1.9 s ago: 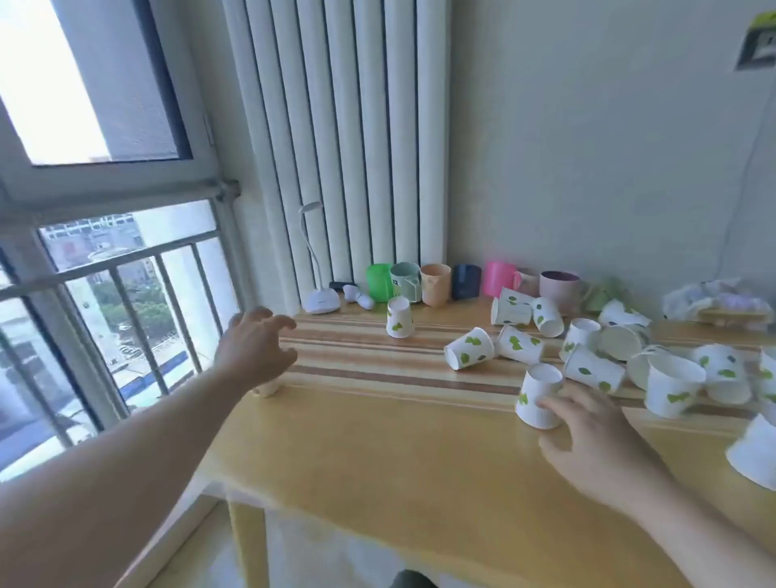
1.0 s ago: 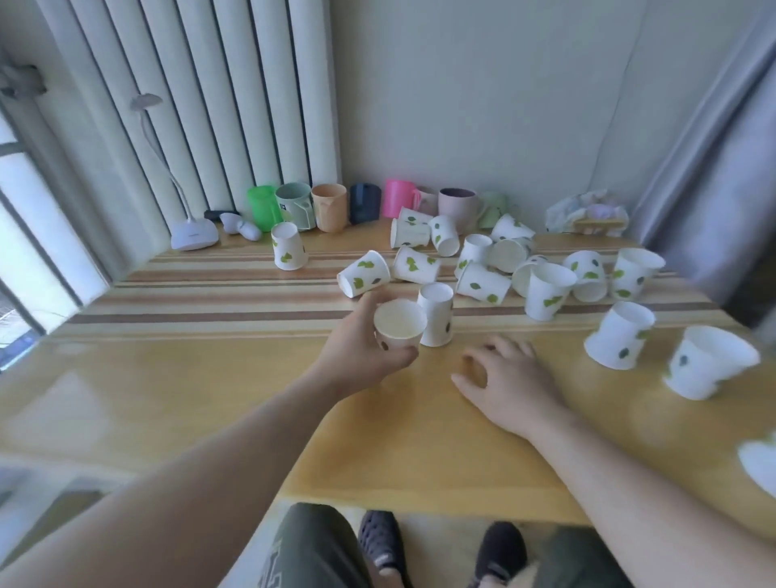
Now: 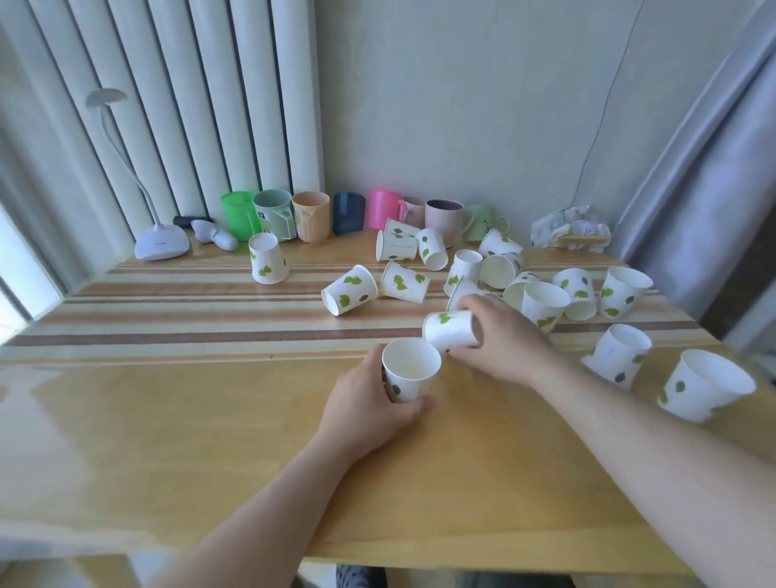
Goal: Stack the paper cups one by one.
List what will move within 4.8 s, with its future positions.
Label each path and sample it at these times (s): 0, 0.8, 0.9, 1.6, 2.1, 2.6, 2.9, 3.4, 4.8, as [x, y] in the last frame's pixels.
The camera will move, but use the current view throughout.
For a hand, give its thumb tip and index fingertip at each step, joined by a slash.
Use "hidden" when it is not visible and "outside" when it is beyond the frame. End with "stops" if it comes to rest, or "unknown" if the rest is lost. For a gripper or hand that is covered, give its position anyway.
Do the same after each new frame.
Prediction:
white paper cup with green leaves: [410, 370] [413, 376] [408, 380] [584, 418] [634, 428] [431, 359] [429, 360] [420, 366] [441, 350]
white paper cup with green leaves: [451, 330] [430, 315] [425, 332] [591, 391] [640, 401] [430, 334] [430, 337] hidden hidden
white paper cup with green leaves: outside outside outside outside outside [532, 395] [525, 349] [452, 328] [448, 332]
white paper cup with green leaves: [617, 355] [617, 355] [617, 355] [617, 355] [617, 355] [617, 355] [617, 355] [617, 355] [583, 360]
left hand: [430, 399]/[403, 352] [434, 404]/[413, 348] [435, 403]/[416, 356] [607, 463]/[572, 404] [662, 468]/[618, 405] [453, 384]/[421, 336] [449, 384]/[421, 337] [446, 387]/[422, 344] [461, 377]/[433, 362]
right hand: [454, 349]/[459, 311] [418, 351]/[424, 315] [410, 367]/[421, 328] [636, 422]/[636, 387] outside [524, 421]/[526, 365] [500, 367]/[507, 352] [411, 354]/[432, 324] [580, 373]/[606, 359]

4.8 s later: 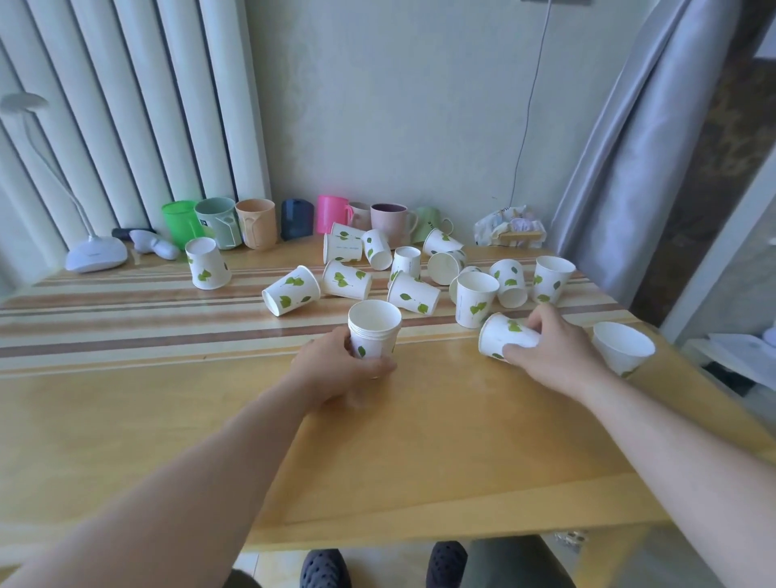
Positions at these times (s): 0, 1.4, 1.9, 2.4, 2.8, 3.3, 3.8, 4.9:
white paper cup with green leaves: [373, 337] [374, 325] [377, 328] [373, 325] [367, 330] [331, 309] stops
white paper cup with green leaves: [508, 338] [376, 302] [378, 305] [374, 302] hidden hidden hidden hidden
white paper cup with green leaves: [622, 348] [622, 348] [606, 353] [423, 256] [381, 288] [330, 281] [328, 283] hidden
white paper cup with green leaves: [413, 295] [413, 295] [413, 295] [413, 295] [410, 293] [407, 291] [396, 293] [331, 283]
left hand: [393, 362]/[369, 351] [387, 353]/[363, 340] [393, 356]/[370, 340] [388, 349]/[365, 334] [385, 347]/[366, 335] [345, 336]/[326, 325] stops
right hand: [506, 350]/[529, 335] [530, 320]/[531, 285] [570, 349]/[620, 321] [404, 262]/[436, 240] [367, 308]/[396, 261] [407, 310]/[413, 279] [386, 308]/[403, 283] [417, 305]/[427, 281]

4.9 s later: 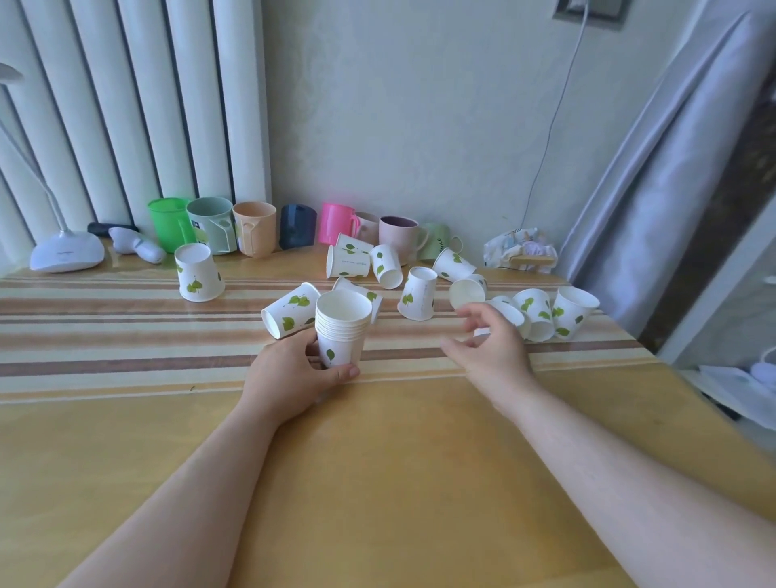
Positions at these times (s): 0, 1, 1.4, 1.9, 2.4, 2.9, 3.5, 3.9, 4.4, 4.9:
white paper cup with green leaves: [503, 321] [379, 273] [340, 279] [347, 296] [331, 298] [346, 306] [346, 307] [348, 307] hidden hidden
white paper cup with green leaves: [361, 292] hidden hidden hidden [356, 297] [411, 324] [427, 327] [430, 283] [345, 294] [352, 302]
left hand: [355, 369]/[333, 355] [356, 370]/[335, 352] [357, 370]/[337, 353] [357, 365]/[335, 345] [343, 354]/[316, 347] [355, 364]/[333, 350] [356, 366]/[331, 354] [359, 367]/[335, 352] stops
right hand: [441, 339]/[453, 312] [363, 281]/[371, 267] [328, 304]/[347, 279] [359, 304]/[346, 285] [353, 317]/[361, 292] [406, 360]/[414, 327] [401, 351]/[418, 347] [407, 285]/[417, 284] [332, 346]/[352, 291] [425, 310]/[442, 257]

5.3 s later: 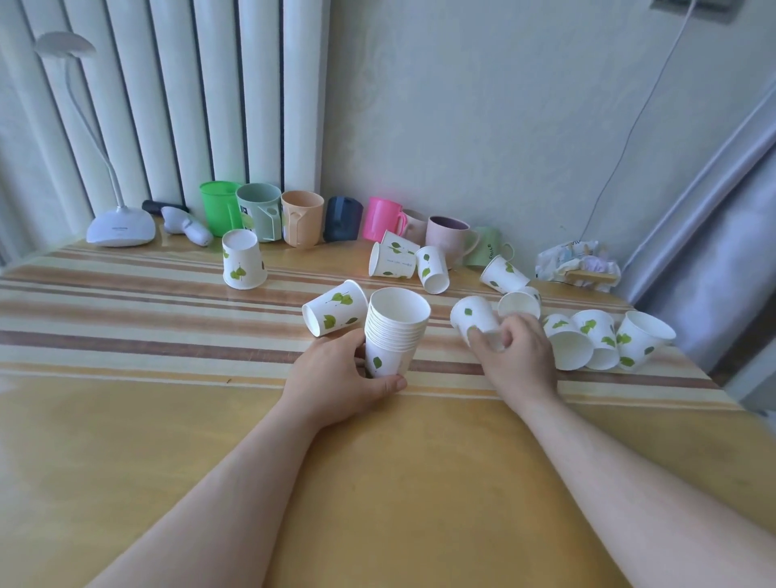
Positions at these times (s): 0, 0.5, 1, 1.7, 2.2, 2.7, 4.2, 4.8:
white paper cup with green leaves: [393, 341] [390, 341] [393, 343] [391, 346] [392, 341] [401, 343] [401, 351] [408, 342]
white paper cup with green leaves: [477, 321] [419, 343] [434, 338] [423, 260] [400, 304] [411, 305] hidden hidden
white paper cup with green leaves: [567, 343] [567, 343] [567, 343] [567, 343] [567, 343] [562, 340] [428, 288] [416, 303]
left hand: [402, 378]/[379, 358] [402, 379]/[378, 357] [401, 379]/[379, 362] [403, 380]/[381, 360] [403, 386]/[379, 362] [416, 386]/[388, 360] stops
right hand: [475, 332]/[505, 349] [410, 311]/[397, 298] [421, 367]/[418, 346] [395, 300]/[402, 276] [480, 370]/[500, 334] [525, 356]/[578, 335] [400, 308]/[430, 263] [511, 334]/[517, 282]

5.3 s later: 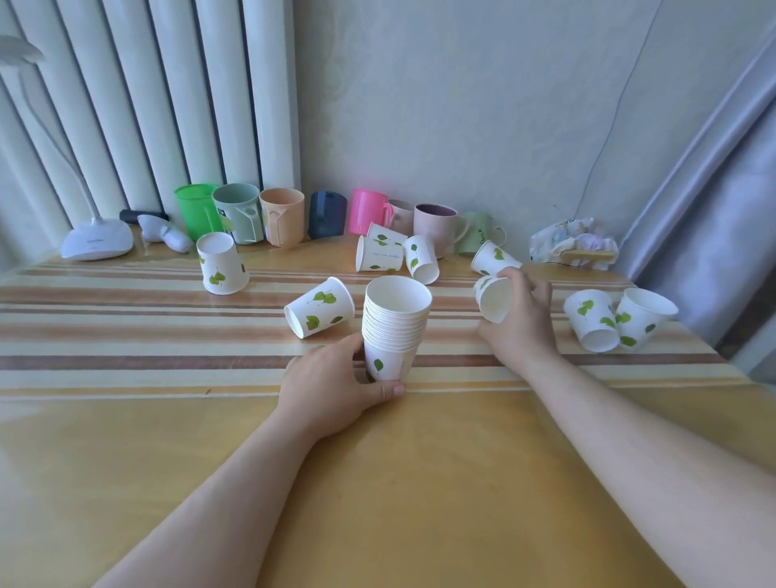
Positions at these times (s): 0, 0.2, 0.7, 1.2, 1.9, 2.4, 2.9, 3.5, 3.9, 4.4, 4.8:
white paper cup with green leaves: [393, 337] [392, 337] [389, 339] [387, 342] [392, 336] [393, 335] [391, 336] [389, 341] [391, 342] [398, 339] [409, 342]
white paper cup with green leaves: [495, 297] [479, 310] [463, 345] [411, 266] [396, 292] [397, 292] [397, 293] hidden hidden hidden hidden
white paper cup with green leaves: [592, 320] [592, 320] [592, 320] [592, 320] [554, 312] [532, 315] [566, 336] [405, 254] [400, 277] [410, 295] [428, 296]
white paper cup with green leaves: [641, 316] [641, 316] [641, 316] [641, 316] [641, 316] [641, 316] [641, 316] [641, 316] [641, 316] [641, 318] [612, 314]
left hand: [402, 382]/[377, 353] [402, 383]/[377, 356] [401, 386]/[376, 358] [401, 387]/[378, 357] [401, 386]/[378, 357] [403, 384]/[378, 355] [402, 385]/[377, 355] [401, 385]/[378, 355] [403, 386]/[380, 354] [408, 393]/[385, 364] [419, 398]/[401, 370]
right hand: [487, 326]/[496, 278] [478, 313]/[488, 273] [437, 354]/[473, 309] [382, 293]/[427, 222] [562, 311]/[567, 311] [539, 329]/[538, 320] [538, 363]/[563, 332] [386, 292]/[409, 255] [403, 326]/[427, 281] [627, 347]/[651, 343] [588, 315]/[618, 306]

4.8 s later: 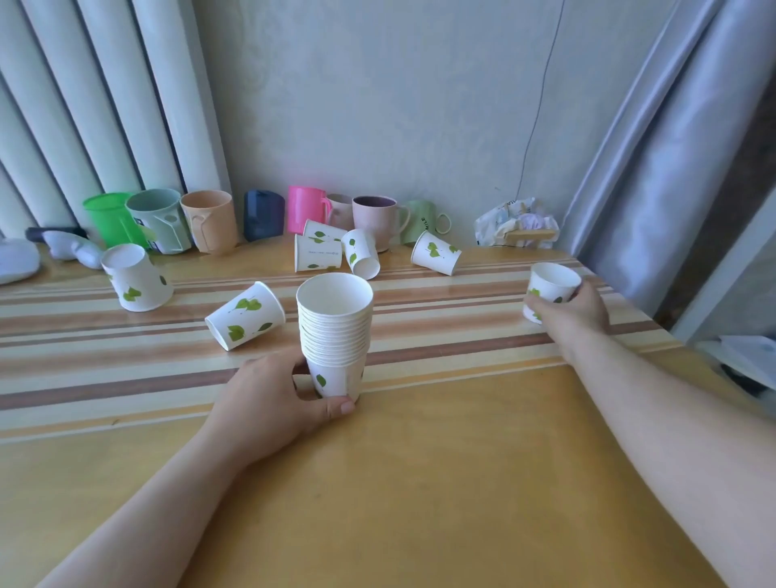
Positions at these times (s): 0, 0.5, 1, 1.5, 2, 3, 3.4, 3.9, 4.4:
white paper cup with green leaves: [336, 343] [306, 329] [303, 336] [305, 324] [319, 312] [325, 314] [320, 321] [314, 303] [314, 304]
white paper cup with green leaves: [335, 295] [294, 283] hidden hidden hidden hidden hidden hidden hidden
white paper cup with green leaves: [549, 292] [396, 284] [278, 250] [296, 275] [321, 254] [318, 265] hidden hidden hidden
white paper cup with green leaves: [435, 253] [435, 253] [435, 253] [435, 253] [435, 253] [352, 199] [315, 253] stops
left hand: [351, 400]/[330, 374] [323, 382]/[298, 360] [322, 380]/[294, 361] [317, 381]/[290, 360] [330, 365]/[307, 346] [340, 363]/[308, 344] [342, 364]/[309, 341] [326, 346]/[293, 341] [326, 345]/[295, 338]
right hand: [526, 296]/[555, 284] [380, 289]/[397, 272] [268, 280]/[304, 249] [374, 294]/[389, 278] [419, 302]/[417, 286] [331, 224]/[333, 205] [314, 307]/[314, 248] [349, 242]/[375, 240] [344, 277]/[371, 265]

